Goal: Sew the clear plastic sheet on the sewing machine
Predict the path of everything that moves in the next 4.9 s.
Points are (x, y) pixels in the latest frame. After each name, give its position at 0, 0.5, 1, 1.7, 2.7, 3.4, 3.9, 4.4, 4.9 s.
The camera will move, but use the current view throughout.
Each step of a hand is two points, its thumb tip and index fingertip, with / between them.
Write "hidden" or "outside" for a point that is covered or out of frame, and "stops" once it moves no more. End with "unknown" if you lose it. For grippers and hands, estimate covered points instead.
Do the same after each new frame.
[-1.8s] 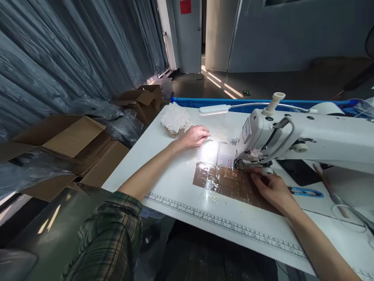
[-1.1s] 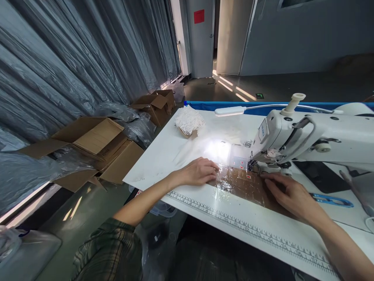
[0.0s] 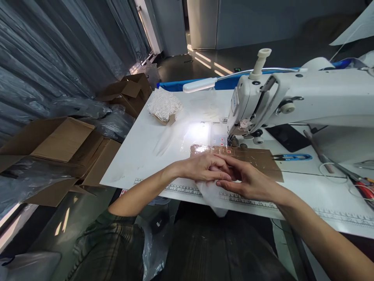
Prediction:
clear plastic sheet: (213, 187) (214, 152) (213, 152) (205, 157) (214, 158) (227, 159) (219, 159) (215, 156) (215, 157)
left hand: (229, 181)/(229, 177) (210, 131)/(207, 131) (216, 120)/(221, 118) (203, 200)/(211, 173) (211, 159)/(217, 159) (221, 158)/(231, 145) (227, 151)/(224, 153) (215, 140)/(215, 138) (219, 141)/(218, 137)
right hand: (219, 183)/(211, 160) (234, 157)/(230, 160) (233, 155)/(229, 155) (222, 165)/(218, 152) (220, 156)/(219, 146) (230, 153)/(231, 158) (228, 156)/(231, 157) (228, 160)/(226, 162) (230, 153)/(230, 157)

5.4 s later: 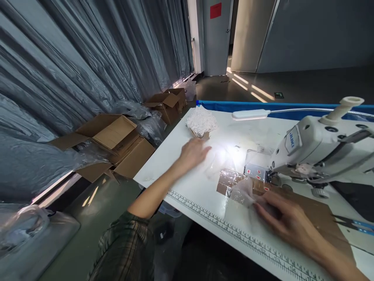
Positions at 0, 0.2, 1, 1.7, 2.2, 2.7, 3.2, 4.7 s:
clear plastic sheet: (238, 188) (233, 186) (246, 189) (274, 205) (267, 238) (250, 186) (261, 195) (257, 192)
left hand: (212, 152)/(208, 148) (200, 146)/(197, 146) (240, 166)/(234, 172) (284, 200)/(269, 203) (277, 214)/(279, 209) (238, 169)/(238, 162) (270, 194)/(272, 197) (255, 202)/(253, 203)
right hand: (256, 209)/(260, 214) (244, 181)/(246, 190) (256, 210)/(248, 171) (287, 192)/(266, 201) (286, 238)/(261, 225) (288, 188)/(294, 195) (294, 190)/(287, 186) (275, 196)/(260, 184)

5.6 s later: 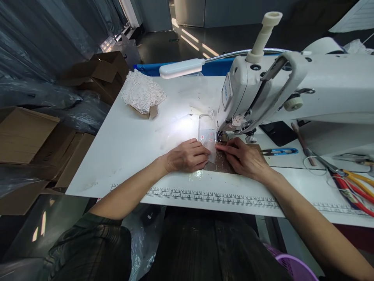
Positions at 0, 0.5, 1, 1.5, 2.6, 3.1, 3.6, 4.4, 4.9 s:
left hand: (209, 162)/(206, 162) (212, 162)/(212, 161) (208, 161)/(208, 162) (209, 161)/(211, 161) stops
right hand: (227, 156)/(216, 147) (226, 156)/(216, 149) (225, 155)/(214, 146) (229, 159)/(215, 152) (233, 160)/(218, 155) (230, 159)/(217, 152) (226, 159)/(215, 150) (231, 159)/(217, 152) (230, 164)/(216, 158)

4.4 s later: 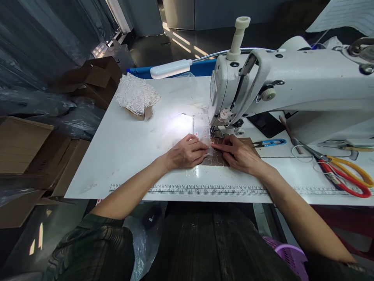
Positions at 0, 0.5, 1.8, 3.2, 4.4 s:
clear plastic sheet: (207, 152) (207, 151) (207, 149) (204, 145) (205, 144)
left hand: (206, 156)/(207, 156) (206, 157)/(207, 157) (205, 154)/(208, 145) (208, 143)/(211, 135) (208, 146)/(212, 137)
right hand: (225, 153)/(212, 147) (223, 157)/(210, 153) (222, 157)/(210, 154) (223, 152)/(210, 146) (223, 152)/(210, 147)

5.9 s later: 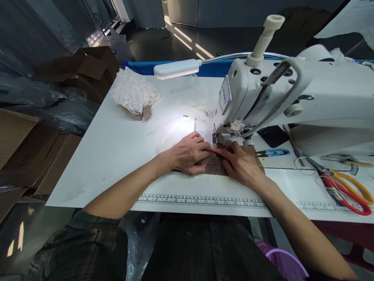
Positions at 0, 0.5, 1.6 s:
clear plastic sheet: (209, 147) (209, 144) (206, 139)
left hand: (206, 165)/(211, 159) (206, 161)/(211, 153) (208, 157)/(210, 143)
right hand: (225, 160)/(213, 151) (223, 158)/(214, 146) (230, 142)/(229, 149)

